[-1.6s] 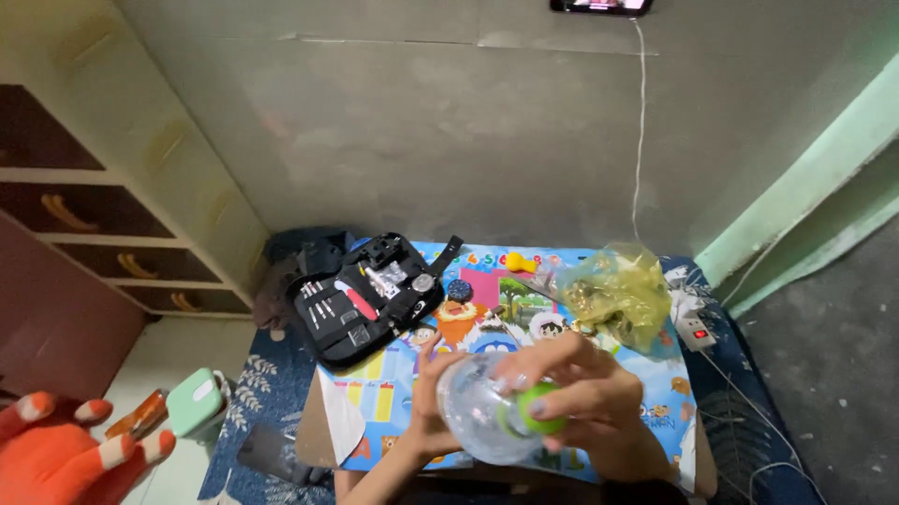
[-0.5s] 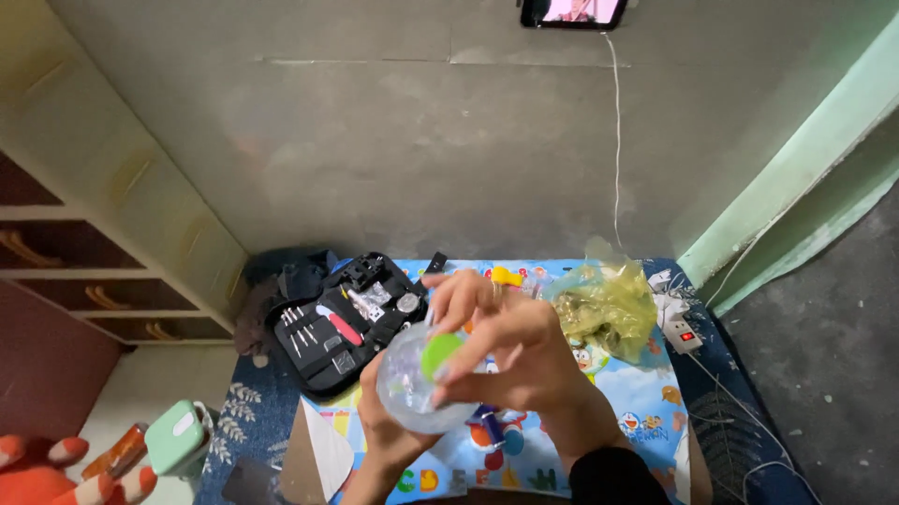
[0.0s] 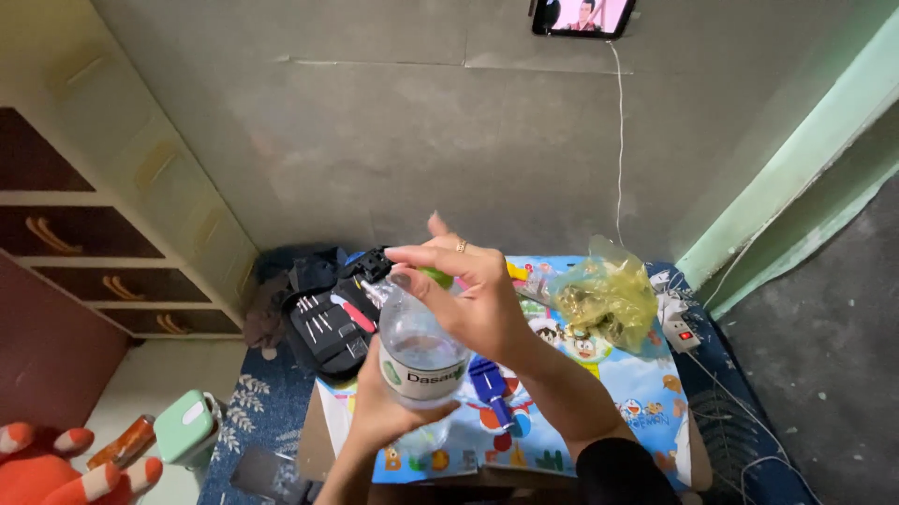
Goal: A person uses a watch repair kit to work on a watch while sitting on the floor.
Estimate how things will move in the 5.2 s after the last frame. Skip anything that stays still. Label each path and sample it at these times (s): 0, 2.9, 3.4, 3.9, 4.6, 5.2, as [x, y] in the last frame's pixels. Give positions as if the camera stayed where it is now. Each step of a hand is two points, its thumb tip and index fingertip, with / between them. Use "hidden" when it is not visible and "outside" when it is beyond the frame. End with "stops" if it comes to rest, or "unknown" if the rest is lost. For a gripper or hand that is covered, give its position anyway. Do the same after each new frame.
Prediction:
clear plastic water bottle with green cap: [421, 344] hidden [206, 324] stops
small metal watch hammer: hidden [523, 357] [523, 357] [523, 357] [517, 352] [512, 330]
right hand: [402, 283]/[388, 262] [596, 335]/[593, 323] [627, 399]/[628, 405] [794, 475]/[791, 478] [529, 373]/[537, 373] [529, 356]/[531, 351]

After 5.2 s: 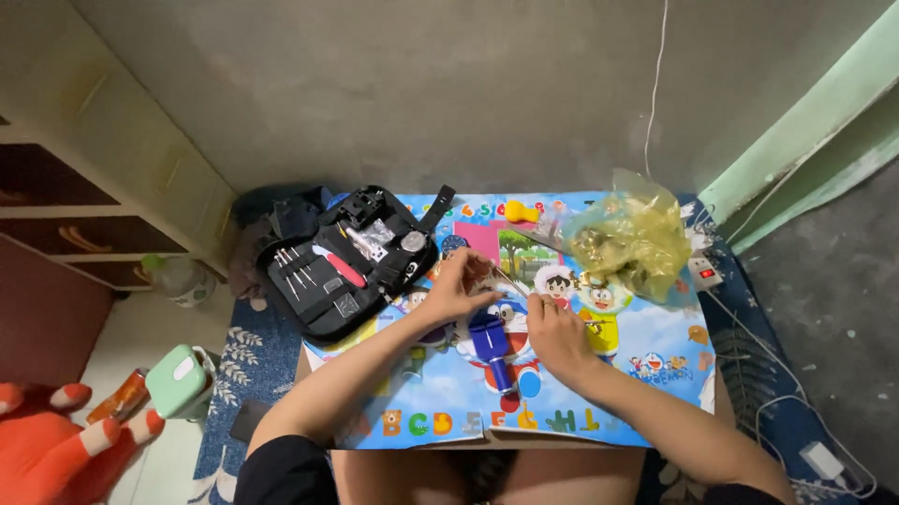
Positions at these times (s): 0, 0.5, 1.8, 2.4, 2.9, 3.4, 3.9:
small metal watch hammer: [513, 285] [515, 292] [525, 300] stops
left hand: [500, 297]/[486, 263] [500, 294]/[495, 288] [489, 290]/[487, 285] stops
right hand: [531, 312]/[533, 307] [539, 314]/[528, 309] [544, 322]/[542, 317] stops

